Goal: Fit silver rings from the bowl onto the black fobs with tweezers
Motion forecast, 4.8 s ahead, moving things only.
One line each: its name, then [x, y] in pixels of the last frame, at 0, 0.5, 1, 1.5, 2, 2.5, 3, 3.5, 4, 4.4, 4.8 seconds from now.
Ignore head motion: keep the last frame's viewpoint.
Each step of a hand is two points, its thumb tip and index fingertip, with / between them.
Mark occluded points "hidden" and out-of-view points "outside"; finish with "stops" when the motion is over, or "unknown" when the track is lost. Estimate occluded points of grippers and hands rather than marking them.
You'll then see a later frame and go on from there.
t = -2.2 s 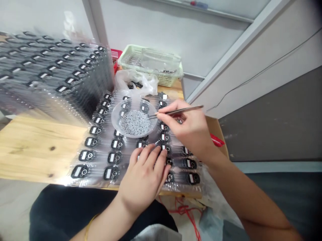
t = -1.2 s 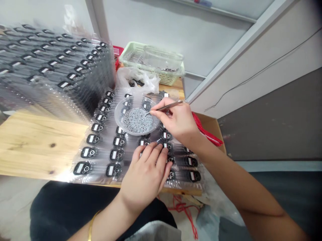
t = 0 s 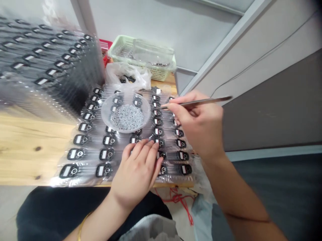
metal tweezers: [196, 102] [194, 147] [191, 149] [191, 150] [192, 149] [194, 148] [167, 106] [143, 102] [155, 96] [204, 131] [189, 144]
left hand: [161, 157]/[160, 146] [160, 158]/[160, 148] [160, 159]/[159, 149] [161, 159]/[159, 149] [161, 158]/[159, 148] [161, 158]/[159, 148] [161, 158]/[159, 149] [160, 159]/[158, 149] [159, 158]/[159, 149] [157, 157]/[160, 148] [154, 158]/[161, 149]
right hand: [167, 105]/[168, 108] [179, 145]/[178, 147] [175, 146]/[174, 149] [175, 147]/[174, 150] [175, 147]/[175, 148] [177, 146]/[178, 147] [147, 109]/[148, 110] [130, 107]/[132, 108] [137, 100]/[139, 103] [189, 127]/[188, 135] [178, 144]/[179, 150]

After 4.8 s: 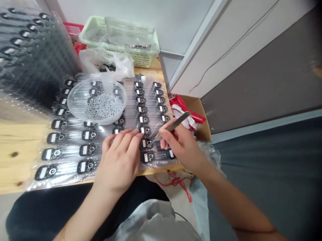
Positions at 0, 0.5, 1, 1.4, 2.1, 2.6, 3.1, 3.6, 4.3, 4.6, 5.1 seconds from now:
metal tweezers: [171, 127] [168, 126] [165, 128] [164, 128] [168, 131] [170, 130] [172, 132] [172, 132] stops
right hand: [160, 129]/[161, 135] [156, 128]/[159, 133] [152, 129]/[158, 133] [151, 130]/[158, 133] [156, 132]/[160, 134] [156, 131]/[161, 134] [157, 136]/[159, 138] [158, 135]/[160, 137] stops

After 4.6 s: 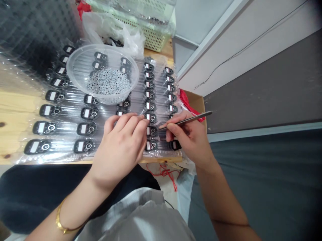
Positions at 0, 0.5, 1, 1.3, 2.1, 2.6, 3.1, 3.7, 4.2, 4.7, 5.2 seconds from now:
metal tweezers: [184, 121] [185, 122] [184, 123] [187, 123] [137, 56] [137, 58] [156, 49] [180, 131] [177, 131] [177, 132] [182, 128]
right hand: [167, 123]/[170, 127] [168, 123]/[172, 126] [166, 125]/[170, 128] [170, 123]/[174, 126] [118, 61]/[120, 64] [118, 63]/[121, 66] [136, 51]/[140, 61] [167, 132]/[171, 137] [164, 133]/[167, 136] [163, 135]/[167, 137] [172, 126]/[175, 127]

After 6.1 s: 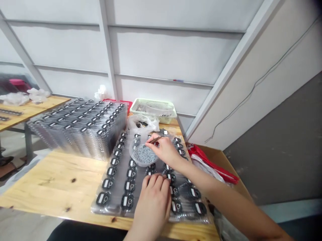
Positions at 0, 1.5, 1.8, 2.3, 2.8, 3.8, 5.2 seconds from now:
metal tweezers: [153, 141] [167, 138] [231, 177] [238, 209] [231, 206] [227, 204] [159, 139]
right hand: [146, 143]/[145, 145] [157, 140]/[158, 142] [215, 169]/[217, 175] [226, 203]/[224, 206] [220, 202]/[219, 205] [215, 201]/[216, 204] [153, 140]/[153, 142]

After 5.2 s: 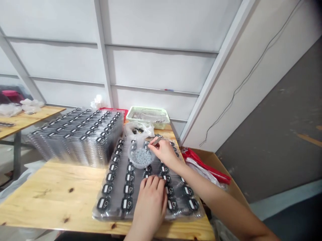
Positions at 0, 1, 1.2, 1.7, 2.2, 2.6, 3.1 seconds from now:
metal tweezers: [154, 143] [168, 144] [215, 171] [214, 189] [211, 189] stops
right hand: [149, 145]/[149, 146] [161, 144]/[161, 146] [202, 167]/[203, 170] [203, 186]/[203, 188] [201, 187]/[201, 189] stops

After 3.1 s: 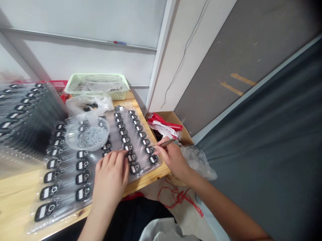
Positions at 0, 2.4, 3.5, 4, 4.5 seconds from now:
metal tweezers: [165, 145] hidden hidden [169, 172] [176, 151]

